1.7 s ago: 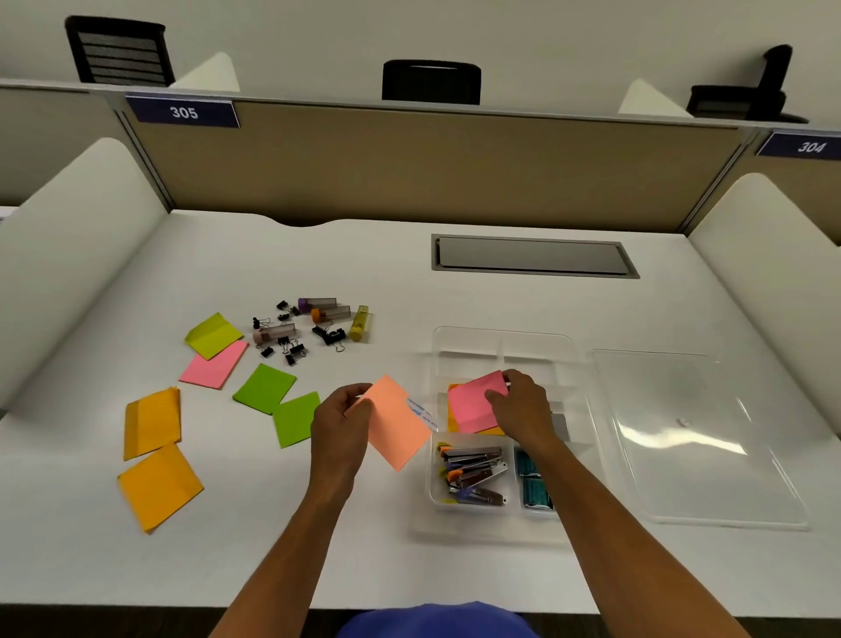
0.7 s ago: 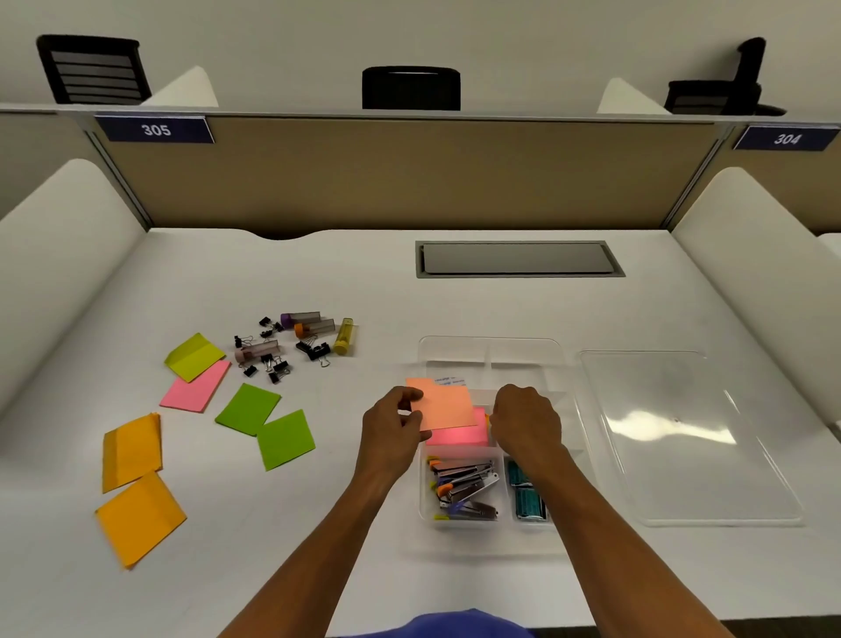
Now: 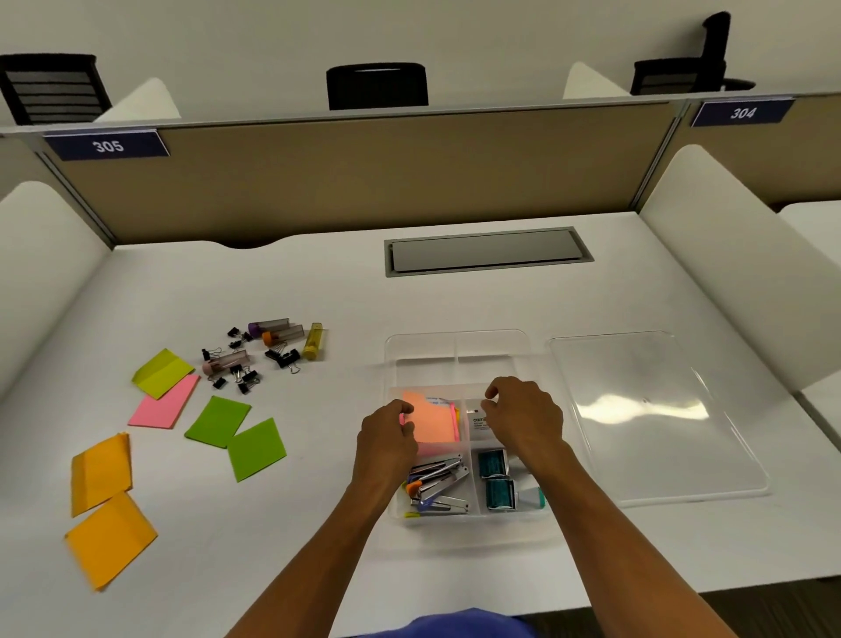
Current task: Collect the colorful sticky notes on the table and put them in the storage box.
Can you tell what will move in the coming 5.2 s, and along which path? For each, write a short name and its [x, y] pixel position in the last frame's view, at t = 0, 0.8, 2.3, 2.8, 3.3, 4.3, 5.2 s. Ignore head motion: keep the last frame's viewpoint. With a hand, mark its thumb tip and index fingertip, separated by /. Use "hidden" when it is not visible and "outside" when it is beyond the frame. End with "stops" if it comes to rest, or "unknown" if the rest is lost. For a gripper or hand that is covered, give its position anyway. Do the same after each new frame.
orange sticky note pad: [110, 539] [110, 539] [110, 539] [131, 523] [136, 536] [139, 500] [139, 528]
orange sticky note pad: [101, 472] [101, 472] [101, 472] [101, 472] [101, 472] [112, 458] [131, 497]
green sticky note pad: [256, 449] [256, 449] [256, 449] [251, 451] [258, 454] [226, 436] [235, 442]
left hand: [409, 421]/[408, 404] [397, 439]/[390, 427] [164, 535]/[121, 497] [160, 541]/[101, 494] [133, 517]/[112, 496] [136, 485]/[123, 456] [135, 486]/[127, 456]
right hand: [489, 398]/[491, 398] [435, 400]/[432, 395] [250, 478]/[239, 431] [248, 471]/[246, 424] [247, 460]/[254, 428] [224, 438]/[224, 404] [232, 441]/[240, 413]

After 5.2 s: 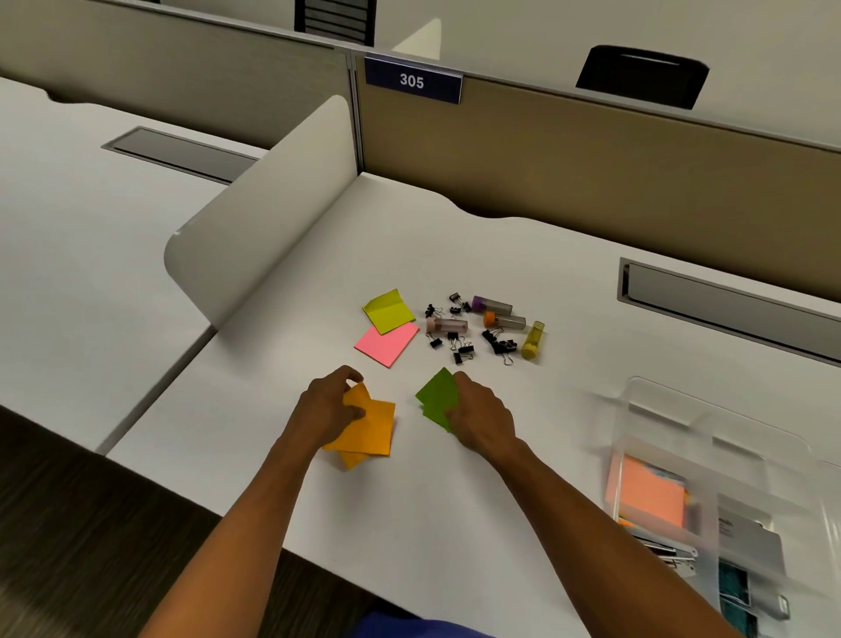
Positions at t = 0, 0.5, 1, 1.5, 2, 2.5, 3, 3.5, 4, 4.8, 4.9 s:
orange sticky note pad: [355, 451] [464, 439] [604, 445] [707, 494] [692, 503] hidden hidden hidden hidden hidden hidden
orange sticky note pad: [364, 425] [454, 420] [583, 439] [687, 489] [683, 502] [670, 493] stops
green sticky note pad: [440, 409] [540, 413] [664, 440] [744, 478] [760, 488] [718, 483] [657, 490] hidden hidden hidden hidden
green sticky note pad: [438, 393] [540, 395] [668, 420] [749, 459] [766, 473] [716, 471] [654, 479] [639, 494] [653, 489] stops
left hand: [362, 412]/[359, 381] [430, 402]/[441, 373] [561, 414]/[571, 391] [663, 458]/[670, 441] [652, 469]/[664, 459] [634, 457]/[666, 441] [610, 444]/[631, 440] [545, 436]/[553, 427] [430, 380]/[431, 366] [364, 331]/[356, 317] [367, 326]/[356, 311]
right hand: [447, 411]/[457, 386] [556, 418]/[559, 374] [686, 444]/[701, 399] [768, 481]/[791, 449] [786, 492]/[800, 466] [744, 480]/[742, 456] [681, 479]/[671, 457] [655, 464]/[652, 447] [557, 405]/[553, 384] [397, 362]/[402, 340] [392, 359]/[399, 338]

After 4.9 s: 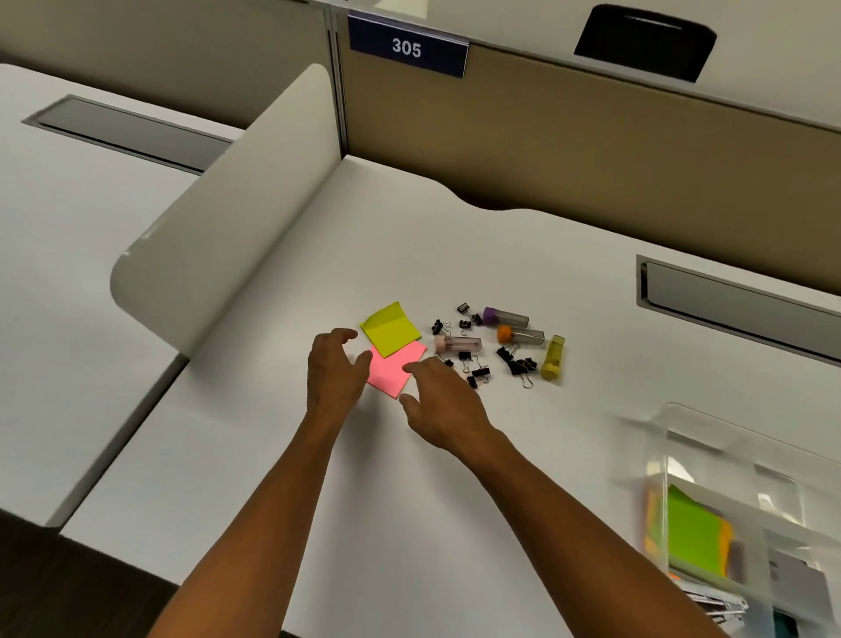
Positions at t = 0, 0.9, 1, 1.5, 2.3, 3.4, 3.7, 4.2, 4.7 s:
yellow sticky note pad: [390, 329] [392, 323] [387, 331] [364, 327] [537, 411] [719, 520] [712, 539] [706, 531] [706, 531]
pink sticky note pad: [394, 368] [384, 372] [381, 375] [396, 397] [666, 468] [727, 547] stops
left hand: [368, 352]/[354, 333] [396, 339]/[371, 318] [382, 331]/[369, 326] [357, 324]/[352, 330] [522, 400]/[511, 383] [690, 508]/[699, 476] [693, 526]/[700, 492] [690, 510]/[691, 471] [594, 458]/[591, 430]
right hand: [402, 395]/[406, 367] [379, 402]/[415, 341] [377, 407]/[413, 343] [409, 396]/[415, 391] [693, 457]/[680, 430] [785, 534]/[742, 491] [809, 545]/[775, 498] [772, 508]/[753, 482] [672, 459]/[657, 439]

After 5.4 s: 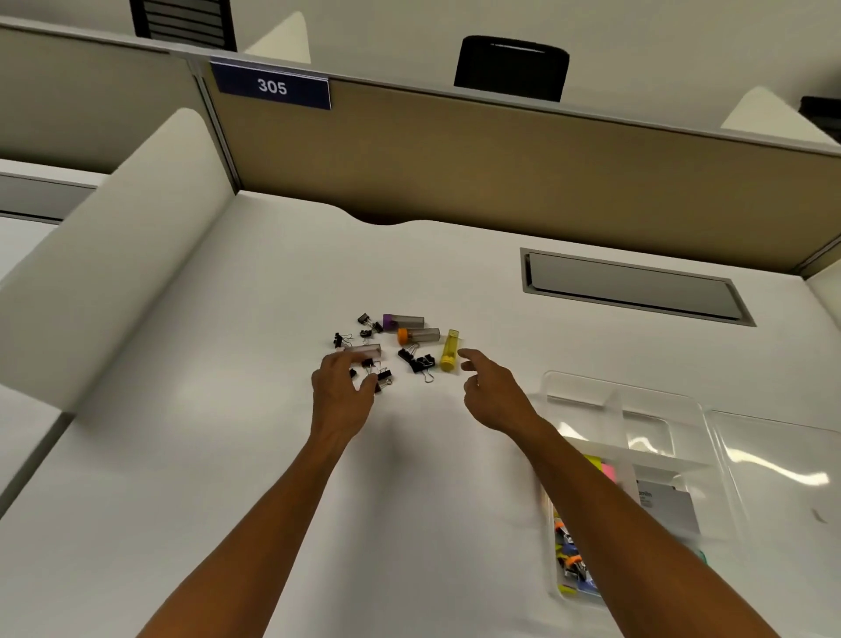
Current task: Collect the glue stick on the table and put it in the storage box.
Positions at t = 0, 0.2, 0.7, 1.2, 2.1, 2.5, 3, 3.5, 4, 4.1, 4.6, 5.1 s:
yellow glue stick: [449, 350] [449, 350] [453, 349] [459, 370] [606, 418] [616, 415] [599, 406] [570, 413] [555, 420] [549, 418] hidden hidden
pale pink glue stick: [363, 351] [363, 351] [366, 351] [367, 348] [566, 390] [589, 414] [572, 423] [557, 430] hidden hidden hidden hidden
left hand: [372, 375]/[364, 357] [358, 364]/[351, 344] [351, 367]/[358, 347] [355, 362]/[357, 343] [559, 402]/[559, 383] [578, 415]/[581, 403] [557, 423]/[571, 405] [520, 391]/[552, 379] [504, 393]/[535, 379] [503, 393]/[533, 379] [488, 379]/[493, 358] [402, 344]/[404, 322]
right hand: [472, 384]/[460, 354] [461, 388]/[450, 348] [458, 383]/[447, 349] [457, 395]/[451, 372] [611, 455]/[597, 410] [614, 447]/[606, 408] [598, 431]/[589, 400] [573, 428]/[573, 401] [565, 434]/[568, 429] [566, 433]/[565, 432] [534, 393]/[529, 368] [469, 351]/[460, 328]

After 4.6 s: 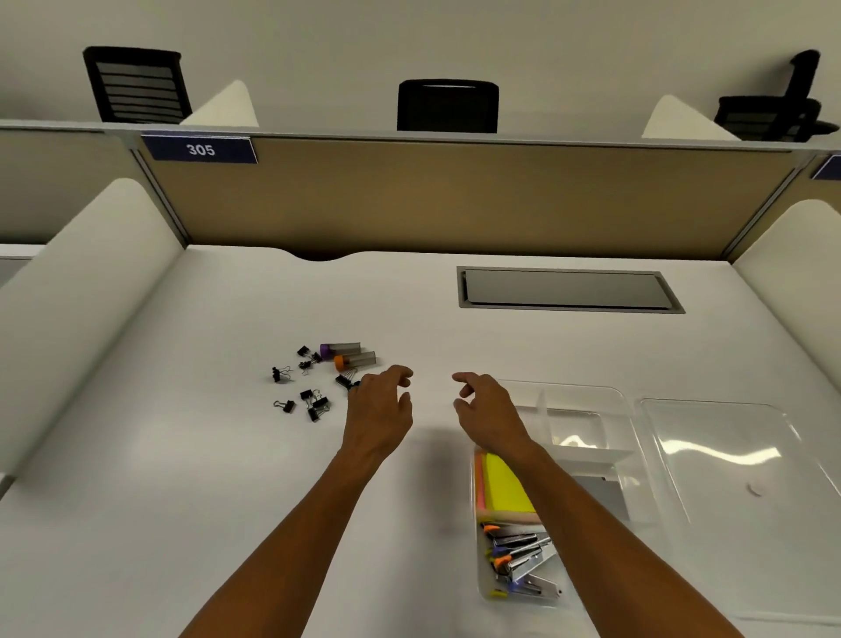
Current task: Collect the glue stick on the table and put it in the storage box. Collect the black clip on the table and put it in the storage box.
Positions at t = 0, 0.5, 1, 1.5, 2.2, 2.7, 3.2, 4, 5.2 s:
purple-capped glue stick: [340, 349] [340, 349] [342, 346] [336, 336] [447, 372] [504, 424] stops
orange-capped glue stick: [355, 360] [355, 360] [355, 359] [354, 359] [502, 365] [523, 397] [501, 404] stops
left hand: [405, 393]/[410, 372] [329, 370]/[330, 349] [330, 357]/[333, 340] [320, 347]/[324, 333] [432, 391]/[434, 371] [486, 422]/[493, 413] [483, 424]/[486, 413] [491, 417]/[492, 401] [322, 424]/[294, 394]
right hand: [458, 401]/[452, 378] [393, 368]/[385, 348] [376, 363]/[365, 345] [367, 361]/[369, 354] [515, 383]/[514, 367] [533, 405]/[534, 390] [523, 409]/[521, 397] [524, 402]/[511, 383] [346, 406]/[367, 368]

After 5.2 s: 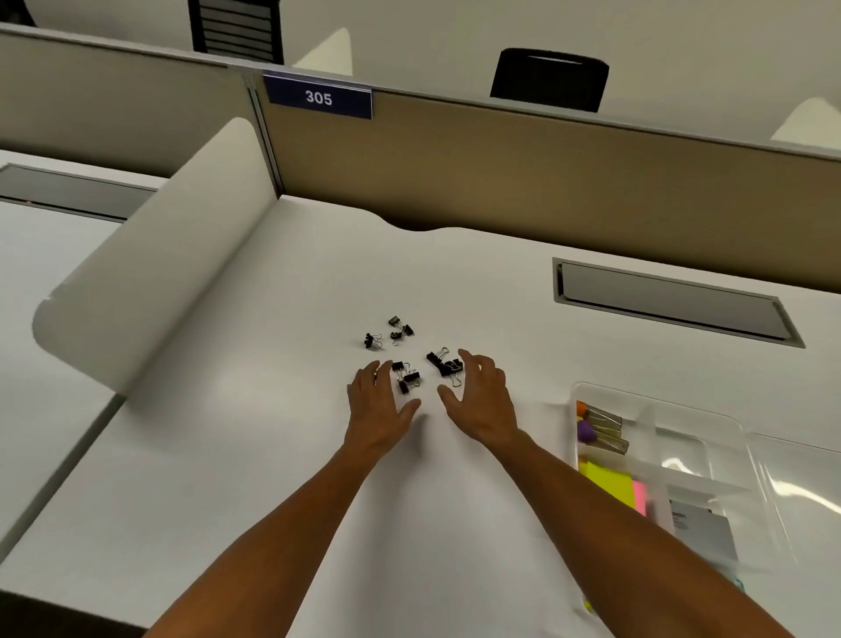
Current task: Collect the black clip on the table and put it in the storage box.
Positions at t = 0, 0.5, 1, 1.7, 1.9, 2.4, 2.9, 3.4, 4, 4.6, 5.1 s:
bunch of black binder clips: [445, 364] [439, 364] [447, 380] [450, 395] [457, 394] [463, 406] [464, 402] [446, 416] [446, 417] [447, 417] [486, 429]
small bunch of black binder clips: [406, 378] [411, 377] [408, 384] [389, 389] [395, 391] [399, 387] [396, 395] [392, 404] hidden hidden [405, 414]
single black binder clip: hidden hidden hidden hidden hidden hidden [410, 404] [410, 404] [409, 407] [439, 403] [484, 405]
left hand: [416, 400]/[389, 364] [421, 382]/[410, 367] [421, 374]/[400, 381] [394, 375]/[385, 363] [402, 387]/[391, 375] [405, 389]/[393, 392] [401, 397]/[397, 400] [384, 394]/[388, 384] [391, 409]/[385, 410] [361, 422]/[385, 406] [402, 398]/[405, 394]
right hand: [443, 386]/[465, 351] [425, 375]/[433, 349] [434, 371]/[444, 366] [445, 385]/[455, 395] [445, 383]/[454, 397] [454, 373]/[452, 388] [474, 367]/[453, 385] [427, 388]/[431, 399] [406, 411]/[413, 402] [444, 411]/[442, 411] [478, 421]/[474, 406]

